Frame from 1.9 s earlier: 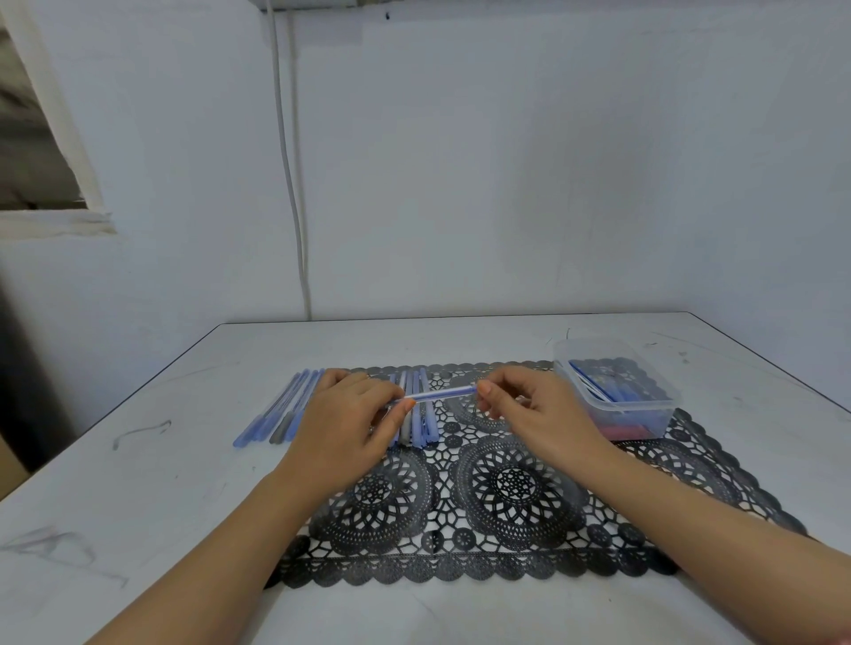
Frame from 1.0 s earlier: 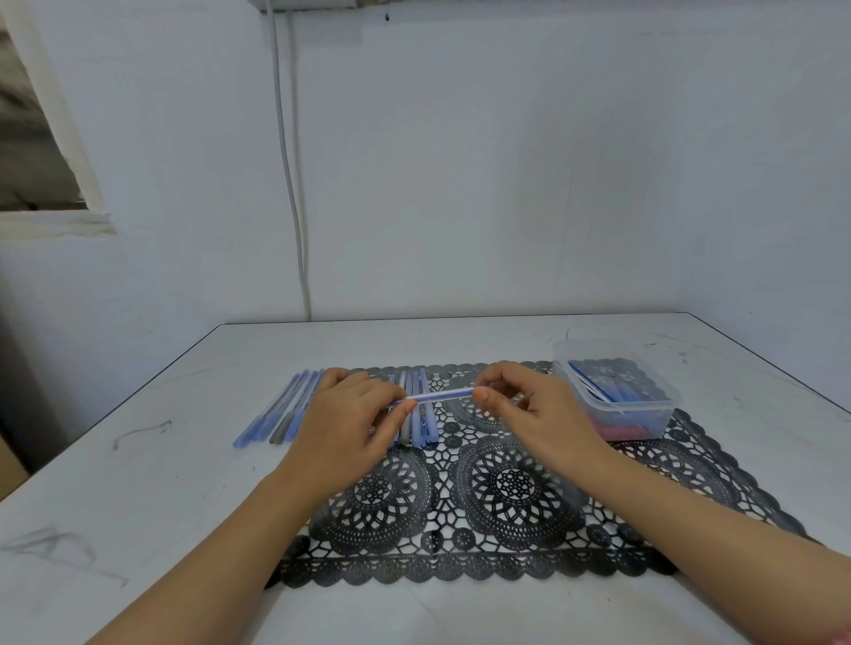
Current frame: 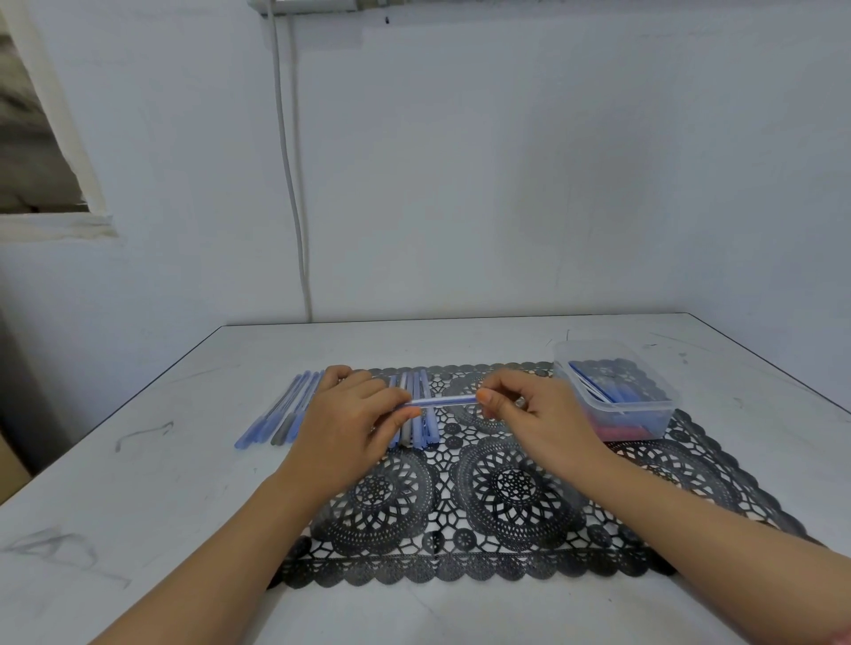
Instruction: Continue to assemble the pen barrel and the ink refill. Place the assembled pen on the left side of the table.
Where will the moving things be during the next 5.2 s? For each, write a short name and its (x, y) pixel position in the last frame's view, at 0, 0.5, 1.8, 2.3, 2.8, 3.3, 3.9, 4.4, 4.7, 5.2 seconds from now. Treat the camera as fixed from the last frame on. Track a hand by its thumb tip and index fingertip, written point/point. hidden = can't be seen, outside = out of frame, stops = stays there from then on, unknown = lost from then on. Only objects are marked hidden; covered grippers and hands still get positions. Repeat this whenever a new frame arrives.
translucent blue pen: (425, 402) (369, 366) (264, 401) (263, 402) (261, 410) stops
clear pen barrel with blue cap: (431, 415) (431, 415) (431, 415) (431, 415) (431, 415) (429, 411) (448, 415) (427, 407) (447, 421) (442, 423)
left hand: (418, 403)/(408, 403) (355, 367)/(362, 361) (249, 410)/(248, 432) (253, 410)/(251, 433) (236, 414)/(232, 431) (235, 412)/(234, 435) (255, 371)/(269, 361) (436, 412)/(434, 393) (441, 425)/(439, 414) (442, 428)/(426, 434)
right hand: (477, 389)/(474, 404) (439, 474)/(451, 401) (438, 481)/(445, 409) (440, 481)/(446, 409) (435, 406)/(449, 401) (430, 383)/(437, 378) (433, 378)/(435, 355) (453, 378)/(457, 367) (483, 404)/(477, 399) (481, 409)/(468, 401)

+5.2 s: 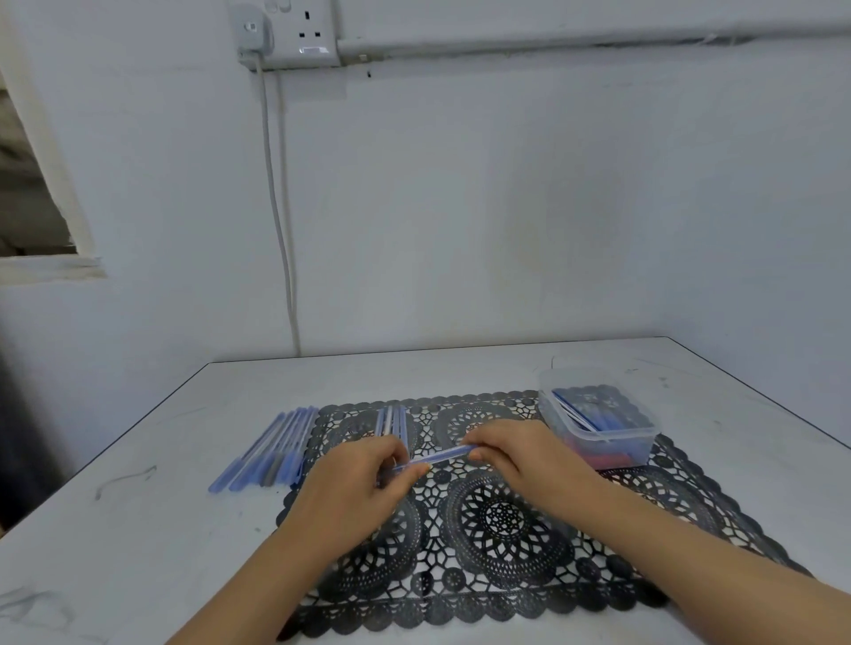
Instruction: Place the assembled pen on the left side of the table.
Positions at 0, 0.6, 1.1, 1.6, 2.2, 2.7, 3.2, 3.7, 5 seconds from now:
left hand: (428, 463)/(413, 470) (439, 475)/(417, 491) (431, 465)/(411, 488) (428, 465)/(411, 482) (426, 465)/(411, 483) (425, 466)/(413, 481) (423, 461)/(410, 478) stops
right hand: (467, 442)/(454, 435) (476, 468)/(456, 468) (467, 456)/(453, 446) (464, 458)/(454, 452) (466, 456)/(454, 445) (465, 462)/(454, 444) (457, 454)/(452, 449) (464, 452)/(454, 446) (474, 454)/(454, 459)

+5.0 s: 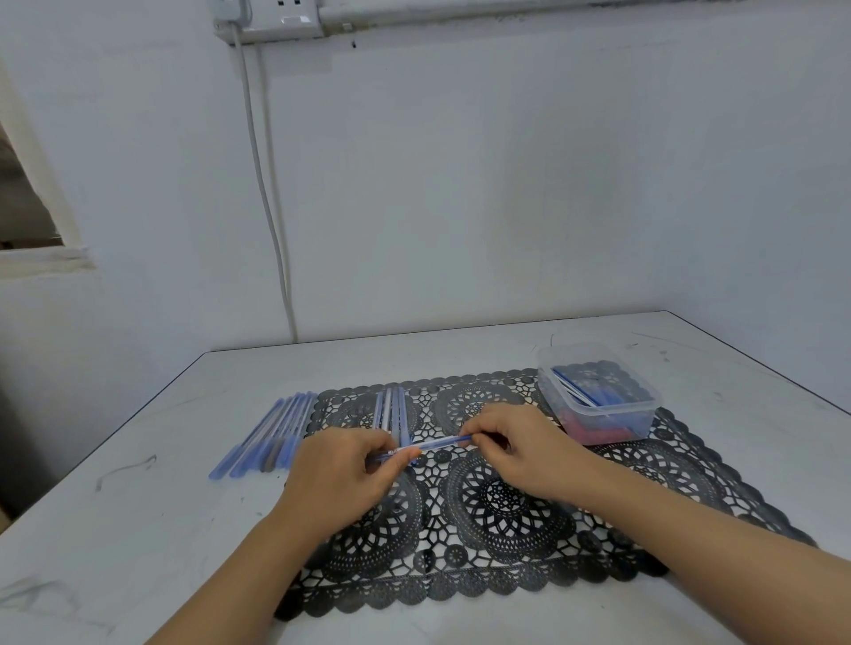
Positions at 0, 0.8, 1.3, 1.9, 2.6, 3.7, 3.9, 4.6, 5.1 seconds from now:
clear pen barrel with blue cap: (419, 447) (415, 443) (406, 430) (407, 432) (410, 432) (408, 434) stops
small translucent blue pen tip: hidden (468, 429) (486, 429) (487, 459) stops
blue ink refill: hidden hidden (454, 414) (454, 414) (459, 415) (504, 380) (555, 362) (546, 425) (540, 466)
left hand: (426, 445)/(404, 463) (423, 442)/(399, 466) (403, 432)/(383, 460) (404, 432)/(385, 456) (414, 435)/(392, 458) (408, 437)/(396, 456) stops
right hand: (474, 433)/(453, 439) (467, 425)/(447, 426) (481, 428)/(475, 423) (485, 456)/(469, 442) (464, 425)/(458, 407) (552, 336)/(547, 337) (571, 313)/(563, 310) (487, 417)/(487, 416) (494, 396)/(489, 396)

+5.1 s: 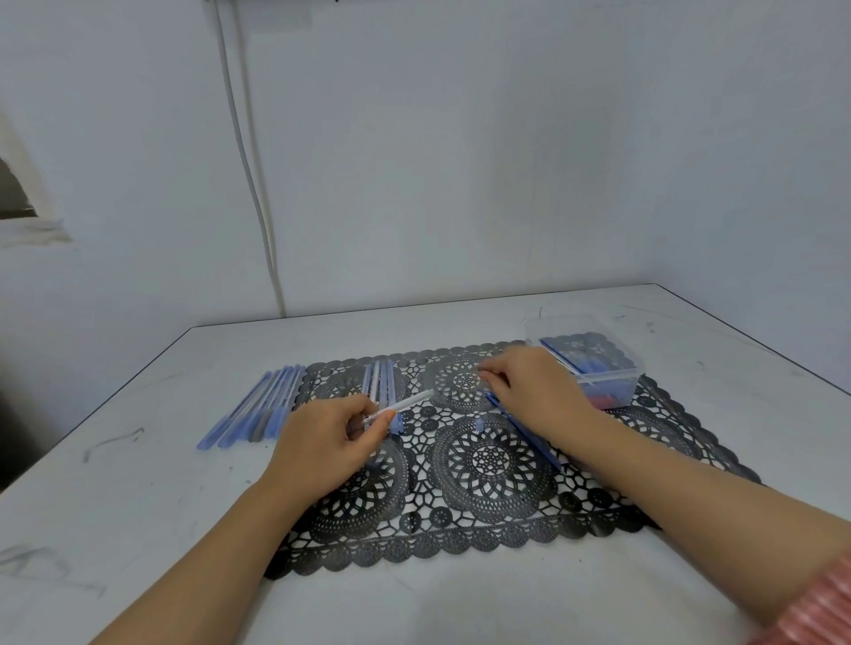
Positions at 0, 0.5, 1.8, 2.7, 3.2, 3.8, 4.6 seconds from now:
clear pen barrel with blue cap: (392, 408) (394, 413) (394, 412) (387, 391) stops
white ink refill: hidden hidden (506, 310) (473, 350) (481, 346) (473, 359) (450, 368)
left hand: (392, 411)/(384, 430) (396, 414)/(379, 434) (395, 414)/(381, 434) (382, 399)/(380, 418) (375, 395)/(374, 412) (376, 395)/(375, 412) (382, 397)/(381, 409)
right hand: (480, 365)/(476, 365) (569, 342)/(554, 341) (514, 309)/(489, 302) (452, 345)/(450, 341) (505, 353)/(431, 325) (491, 367)/(426, 342) (492, 379)/(462, 344)

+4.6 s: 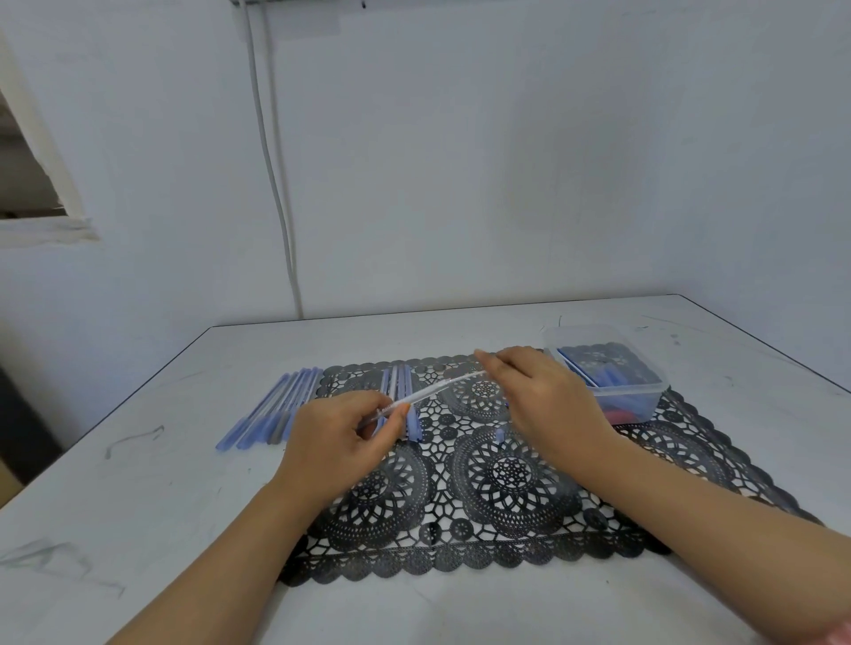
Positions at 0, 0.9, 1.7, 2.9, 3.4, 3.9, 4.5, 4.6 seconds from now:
clear pen barrel with blue cap: (407, 400) (417, 413) (419, 413) (418, 414) (421, 416) stops
small translucent blue pen tip: (500, 434) (500, 434) (500, 434) (476, 402) stops
white ink refill: (471, 376) (455, 401) (444, 405) (444, 406) hidden hidden hidden hidden
left hand: (404, 404)/(402, 416) (419, 414)/(413, 421) (422, 415)/(418, 421) (418, 416)/(411, 430) (421, 416)/(415, 430) (422, 419)/(418, 430) (422, 422)/(416, 441) (422, 424)/(415, 444)
right hand: (513, 389)/(484, 352) (476, 395)/(456, 361) (489, 378)/(466, 367) (479, 405)/(464, 391) (468, 406)/(452, 392) (466, 405)/(449, 385) (475, 403)/(465, 397) (474, 402)/(465, 396)

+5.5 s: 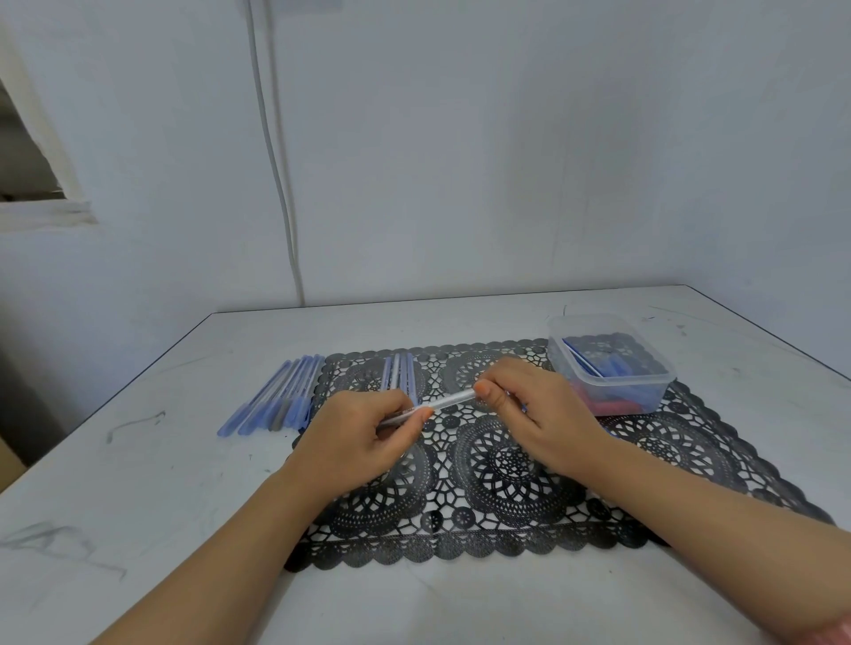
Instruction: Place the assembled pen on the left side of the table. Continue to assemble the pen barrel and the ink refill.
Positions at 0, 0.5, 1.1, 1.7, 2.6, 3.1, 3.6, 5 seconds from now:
clear pen barrel with blue cap: (429, 407) (428, 405) (432, 404) (432, 395) (226, 384) (234, 395) (254, 393) (258, 392)
left hand: (427, 410)/(416, 429) (425, 409)/(414, 427) (430, 407)/(424, 416) (422, 395)/(415, 387) (235, 387)/(227, 396) (232, 406)/(225, 413) (248, 394)/(241, 416) (227, 388)/(230, 413)
right hand: (479, 380)/(471, 390) (474, 390)/(467, 384) (480, 381)/(472, 386) (476, 396)/(480, 399) (438, 461)/(452, 387) (439, 468)/(449, 388) (438, 466)/(449, 389) (419, 361)/(427, 364)

